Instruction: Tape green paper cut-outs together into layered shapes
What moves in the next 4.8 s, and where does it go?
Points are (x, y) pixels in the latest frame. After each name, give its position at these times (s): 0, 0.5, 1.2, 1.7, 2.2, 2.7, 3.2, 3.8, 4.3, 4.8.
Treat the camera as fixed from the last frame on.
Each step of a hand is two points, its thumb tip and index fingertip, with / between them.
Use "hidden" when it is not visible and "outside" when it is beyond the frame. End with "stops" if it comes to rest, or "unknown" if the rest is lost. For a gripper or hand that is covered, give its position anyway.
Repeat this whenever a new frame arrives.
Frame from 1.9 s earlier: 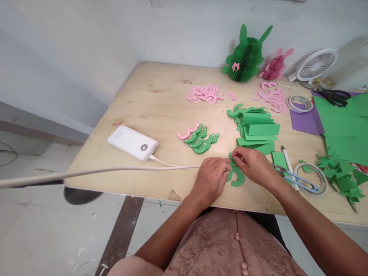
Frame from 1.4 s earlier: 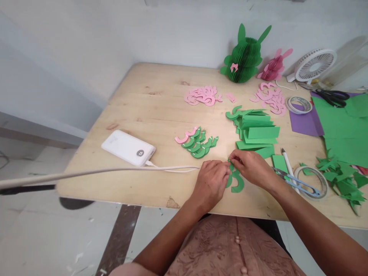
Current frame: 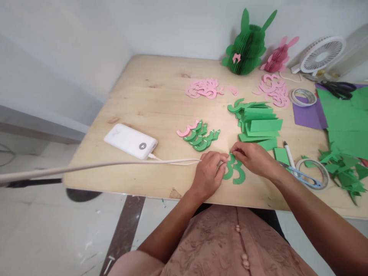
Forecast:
left hand: (224, 165)/(228, 166) (224, 157)/(221, 151) (228, 160)/(231, 150) (225, 159)/(224, 147) (223, 158)/(219, 146) (228, 158)/(216, 144) (232, 158)/(218, 145) (230, 159)/(221, 146) (226, 164)/(226, 152) (233, 175)/(238, 168)
right hand: (235, 152)/(231, 156) (234, 158)/(230, 157) (235, 162)/(228, 159) (234, 161)/(227, 159) (232, 159)/(227, 155) (232, 161)/(232, 158) (231, 160)/(233, 161) (233, 162)/(234, 164) (237, 161)/(237, 163) (238, 156)/(236, 158)

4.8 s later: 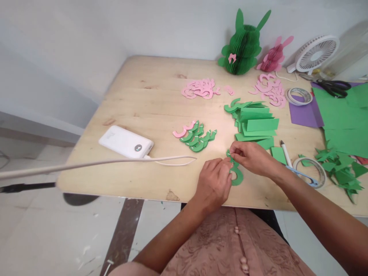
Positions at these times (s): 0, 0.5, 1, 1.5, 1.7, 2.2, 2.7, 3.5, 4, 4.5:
left hand: (230, 176)/(235, 168) (230, 174)/(234, 168) (230, 174)/(234, 167) (229, 174)/(233, 167) (229, 173)/(233, 166) (229, 169)/(231, 163) (228, 169)/(231, 166) (226, 168)/(230, 160) (224, 167)/(230, 161) (221, 178)/(227, 172)

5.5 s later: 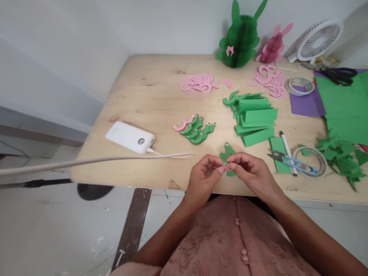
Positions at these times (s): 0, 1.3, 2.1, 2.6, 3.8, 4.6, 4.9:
small piece of white tape: (226, 165) (232, 162) (230, 163) (229, 162) (223, 155) stops
left hand: (228, 168)/(223, 167) (224, 178)/(229, 176) (223, 170)/(224, 169) (221, 168)/(220, 171) (217, 169)/(222, 162) (218, 169)/(221, 161) (218, 169)/(221, 159)
right hand: (228, 165)/(227, 165) (233, 164)/(234, 166) (231, 164)/(232, 168) (230, 163)/(231, 169) (224, 157)/(225, 161) stops

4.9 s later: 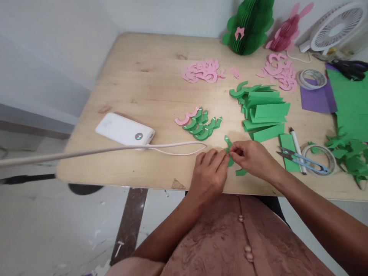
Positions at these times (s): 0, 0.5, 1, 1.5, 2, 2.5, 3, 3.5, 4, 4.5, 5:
right hand: (233, 153)/(231, 159) (233, 153)/(231, 160) (234, 153)/(234, 162) (233, 150)/(236, 162) (233, 151)/(235, 162) (233, 150)/(237, 162) (238, 151)/(238, 156) (240, 170)/(233, 162) stops

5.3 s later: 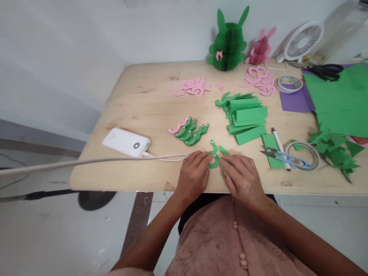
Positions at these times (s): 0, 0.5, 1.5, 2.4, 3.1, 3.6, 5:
small piece of white tape: hidden hidden hidden (243, 167) (216, 177) stops
left hand: (206, 166)/(215, 157) (207, 169)/(215, 160) (206, 169)/(213, 162) (204, 171)/(211, 163) (213, 179)/(216, 177) stops
right hand: (227, 172)/(218, 163) (283, 157)/(280, 154) (273, 151)/(274, 155) (245, 168)/(246, 171) (219, 177)/(220, 181) stops

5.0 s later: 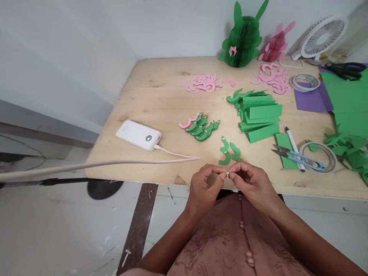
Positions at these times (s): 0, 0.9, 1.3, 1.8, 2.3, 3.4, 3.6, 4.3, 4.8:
small piece of white tape: (227, 174) (232, 169) (229, 164) (226, 162) (222, 162) stops
left hand: (224, 175)/(226, 175) (215, 169)/(219, 166) (216, 171)/(221, 166) (217, 177)/(224, 172) stops
right hand: (229, 175)/(229, 178) (233, 171)/(233, 175) (232, 166)/(231, 169) (229, 163)/(228, 167) (225, 161)/(226, 166) stops

